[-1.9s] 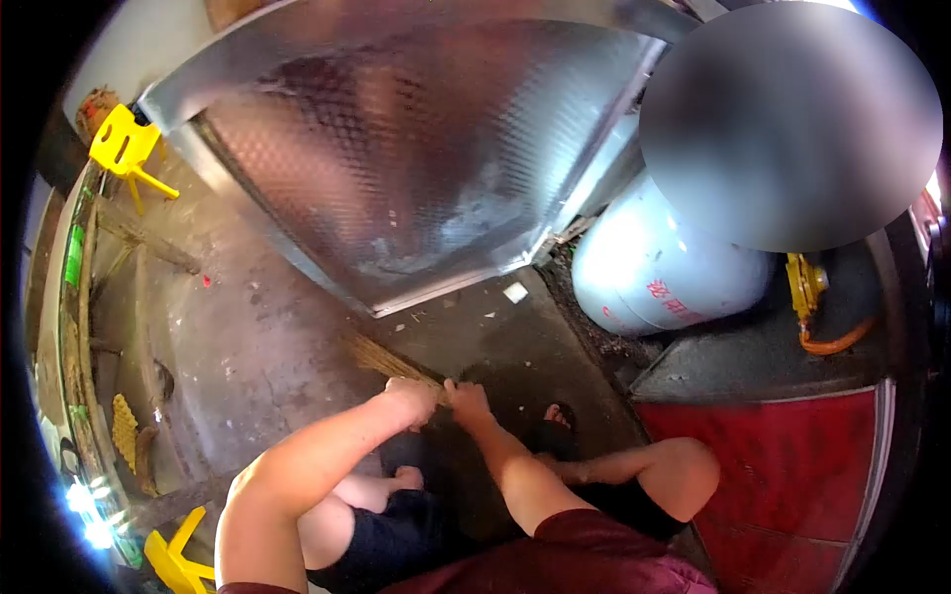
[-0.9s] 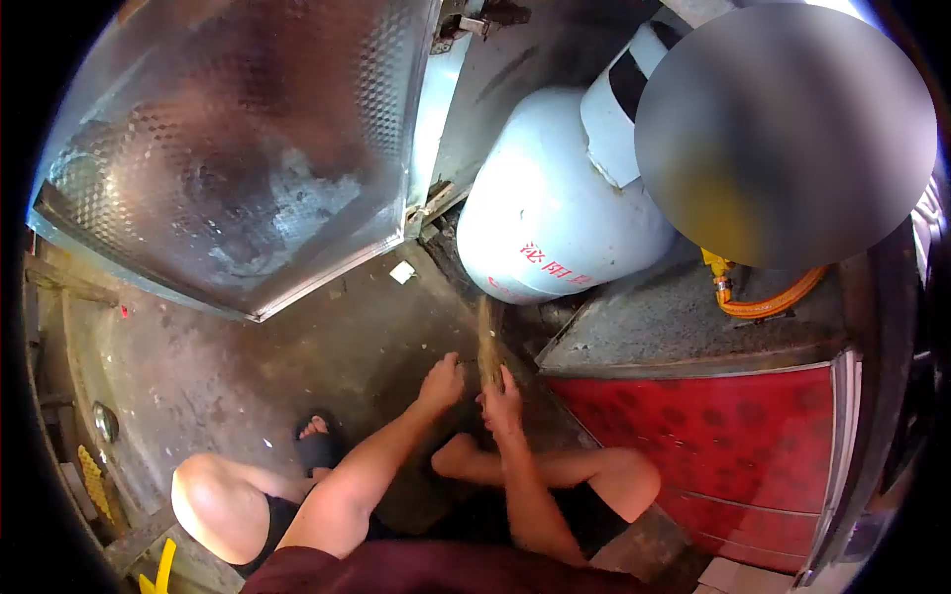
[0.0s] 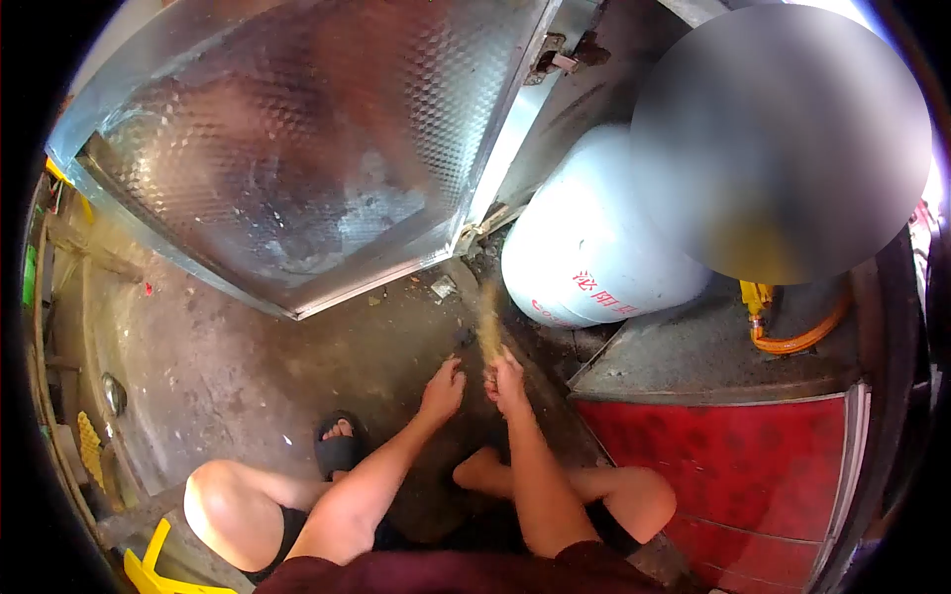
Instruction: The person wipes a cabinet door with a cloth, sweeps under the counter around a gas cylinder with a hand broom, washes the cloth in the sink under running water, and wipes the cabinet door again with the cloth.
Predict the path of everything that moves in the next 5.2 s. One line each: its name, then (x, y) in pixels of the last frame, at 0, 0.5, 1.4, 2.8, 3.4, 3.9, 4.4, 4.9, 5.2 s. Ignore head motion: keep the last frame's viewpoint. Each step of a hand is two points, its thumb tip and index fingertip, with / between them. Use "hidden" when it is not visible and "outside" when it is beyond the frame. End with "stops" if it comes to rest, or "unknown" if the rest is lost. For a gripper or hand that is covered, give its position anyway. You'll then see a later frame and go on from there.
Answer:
straw hand broom: (489, 327) (483, 285) (454, 282) (399, 333) (480, 262) (477, 263) (491, 276) (457, 279) (464, 287)
left hand: (463, 374)/(456, 361) (477, 320)/(480, 314) (442, 335)/(445, 332) (410, 379)/(418, 371) (457, 296)/(457, 292) (463, 274)/(464, 275) (480, 303)/(485, 306) (465, 302)/(459, 295) (462, 316)/(463, 312)
right hand: (495, 361)/(498, 343) (496, 308)/(495, 291) (468, 304)/(470, 281) (415, 373)/(422, 354) (479, 266)/(476, 269) (477, 275)/(475, 272) (485, 298)/(499, 293) (467, 297)/(471, 282) (467, 310)/(475, 294)

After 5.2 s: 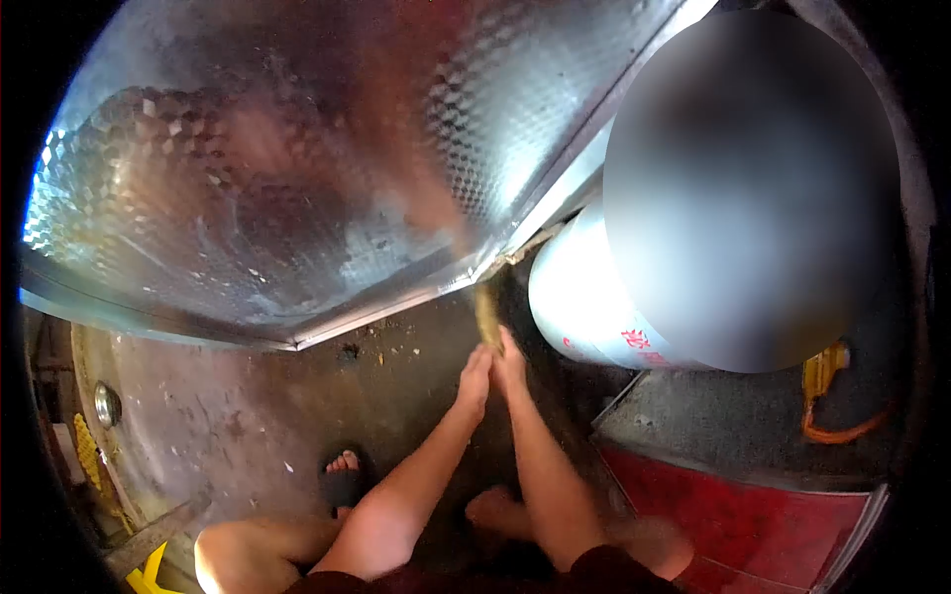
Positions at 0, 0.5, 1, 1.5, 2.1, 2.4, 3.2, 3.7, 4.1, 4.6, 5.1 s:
straw hand broom: (487, 316) (524, 416) (560, 424) (514, 422) (610, 381) (595, 371) (549, 390) (529, 412) (519, 381) (532, 413) (507, 413)
pale blue gas cylinder: (591, 297) (591, 297) (591, 297) (687, 267) (677, 263) (670, 261) (671, 260) (664, 262) stops
left hand: (484, 352)/(485, 344) (503, 477)/(496, 454) (526, 478)/(528, 449) (629, 359)/(598, 268) (634, 360)/(587, 276) (629, 360)/(582, 278) (616, 350)/(579, 273) (517, 349)/(503, 305) (472, 388)/(458, 354) (432, 406)/(420, 376) (459, 420)/(451, 389)
right hand: (490, 343)/(499, 324) (501, 484)/(506, 467) (526, 448)/(540, 442) (454, 471)/(458, 459) (585, 380)/(611, 382) (576, 378)/(588, 367) (557, 407)/(559, 401) (537, 457)/(538, 441) (519, 435)/(520, 419) (505, 455)/(515, 440) (505, 469)/(509, 456)

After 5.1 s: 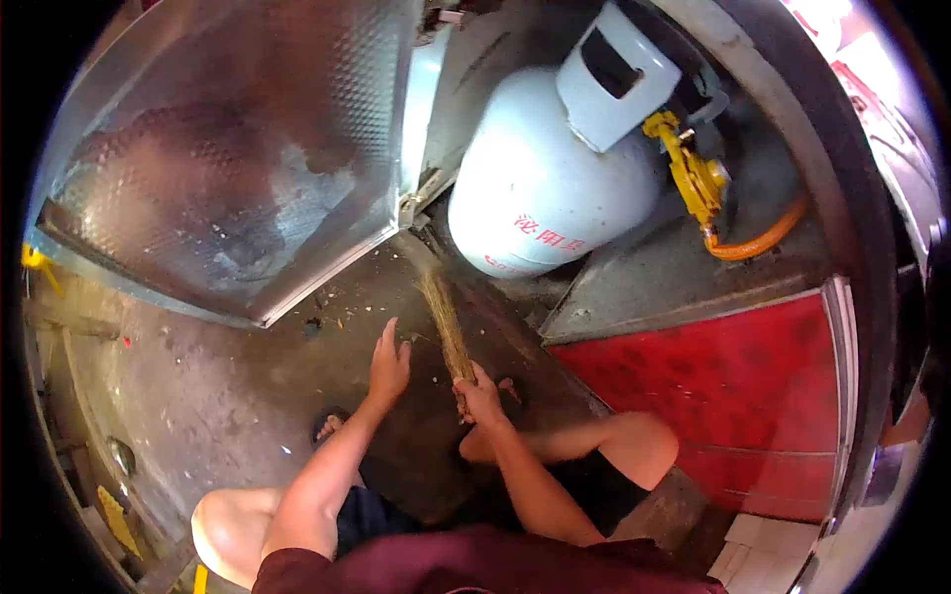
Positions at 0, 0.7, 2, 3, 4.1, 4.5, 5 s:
straw hand broom: (447, 330) hidden (450, 318) (432, 235) (385, 256) (387, 252) (406, 247)
left hand: (405, 344)/(393, 318) (493, 286)/(500, 250) (438, 345)/(438, 355) (433, 255)/(422, 238) (395, 264)/(374, 252) (395, 250)/(378, 243) (407, 275)/(396, 261)
right hand: (459, 381)/(462, 371) (528, 275)/(550, 265) (462, 358)/(464, 341) (442, 306)/(443, 298) (439, 346)/(437, 341) (439, 307)/(439, 300) (414, 284)/(416, 271)

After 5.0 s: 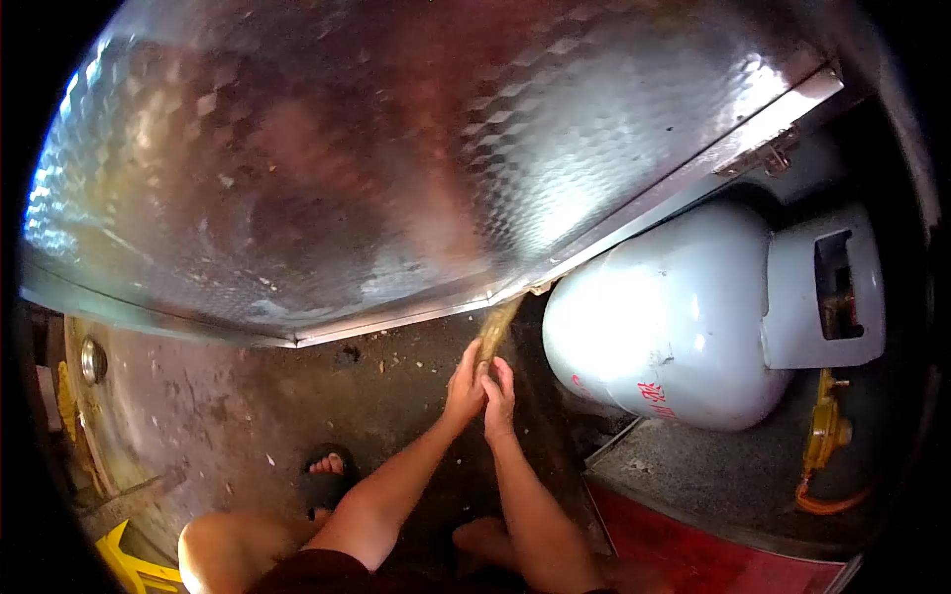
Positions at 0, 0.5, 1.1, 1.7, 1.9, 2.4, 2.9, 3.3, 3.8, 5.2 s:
straw hand broom: (495, 330) (410, 384) (454, 422) (462, 390) (430, 403) (399, 456) (498, 419) (541, 384) (546, 393) (549, 393)
pale blue gas cylinder: (676, 315) (676, 315) (676, 315) (676, 315) (676, 315) (676, 315) (676, 315) (689, 318) (696, 324) (713, 345)
left hand: (484, 362)/(476, 339) (426, 437)/(410, 417) (426, 492)/(418, 463) (430, 445)/(421, 422) (413, 472)/(403, 446) (378, 511)/(369, 488) (458, 481)/(452, 452) (505, 444)/(504, 414) (505, 454)/(505, 422) (509, 462)/(507, 430)
right hand: (488, 375)/(493, 356) (426, 438)/(426, 422) (423, 483)/(436, 470) (431, 454)/(437, 440) (434, 468)/(442, 449) (460, 507)/(469, 500) (603, 465)/(621, 459) (730, 419)/(727, 398) (743, 416)/(742, 387) (730, 437)/(719, 416)

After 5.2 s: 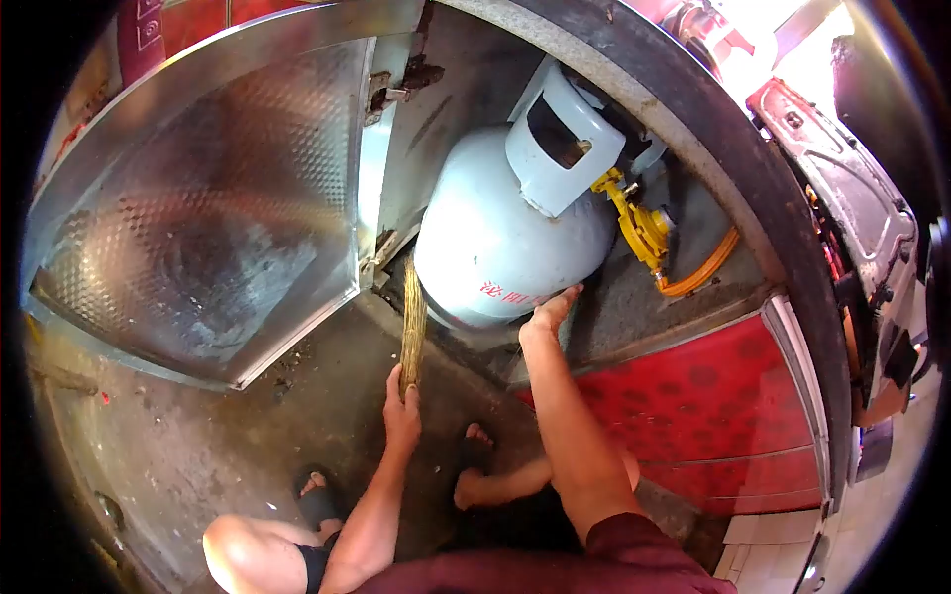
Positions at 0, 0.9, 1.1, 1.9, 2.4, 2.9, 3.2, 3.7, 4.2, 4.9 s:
straw hand broom: (412, 324) (417, 341) (414, 343) (449, 187) (442, 169) (470, 191) (461, 237) (460, 281) (476, 296) (465, 301)
left hand: (412, 389)/(399, 367) (418, 428)/(402, 403) (414, 430)/(396, 405) (462, 290)/(438, 257) (449, 269)/(433, 237) (455, 324)/(446, 295) (448, 366)/(437, 337) (438, 401)/(432, 376) (443, 414)/(439, 390) (437, 420)/(436, 392)
right hand: (580, 285)/(570, 278) (670, 287)/(661, 276) (661, 290)/(659, 275) (593, 270)/(582, 254) (584, 277)/(570, 265) (628, 304)/(644, 295) (658, 290)/(658, 287) (672, 303)/(700, 290) (690, 273)/(694, 267) (636, 299)/(652, 283)

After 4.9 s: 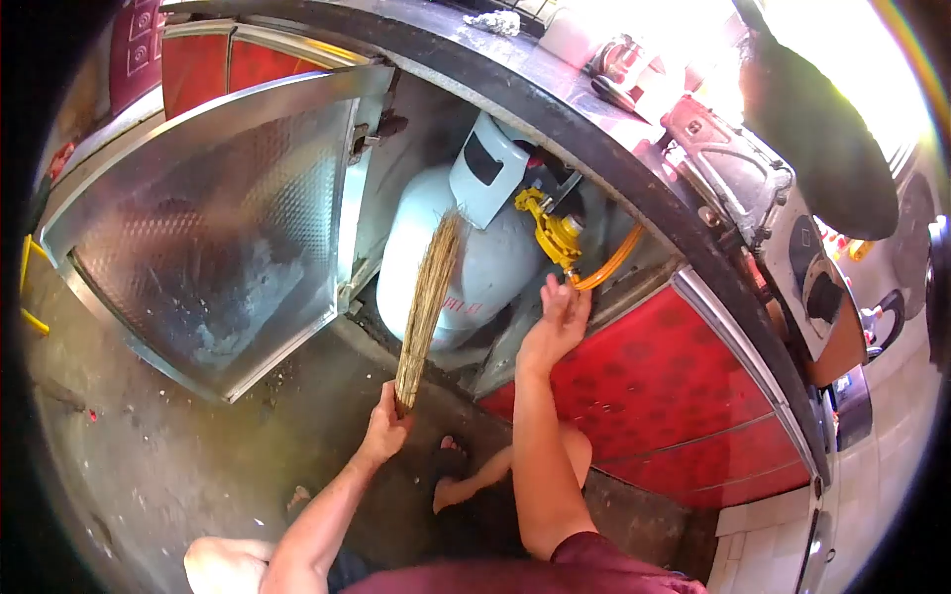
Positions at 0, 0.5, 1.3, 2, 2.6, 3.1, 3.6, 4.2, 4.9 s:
straw hand broom: (428, 309) (432, 311) (407, 236) (420, 250) (382, 333) (438, 404) (385, 337) (376, 414) (377, 365)
left hand: (409, 414)/(407, 388) (420, 413)/(416, 387) (441, 330)/(430, 303) (465, 336)/(454, 311) (424, 404)/(411, 395) (402, 466)/(392, 460) (381, 461)/(376, 457) (377, 465)/(375, 460) (361, 450)/(358, 446)
right hand: (564, 290)/(579, 278) (571, 284)/(570, 283) (520, 269)/(530, 286) (535, 272)/(544, 282) (409, 393)/(411, 391) (427, 417)/(427, 420) (387, 350)/(401, 345) (386, 437)/(386, 421) (381, 402)/(393, 375)

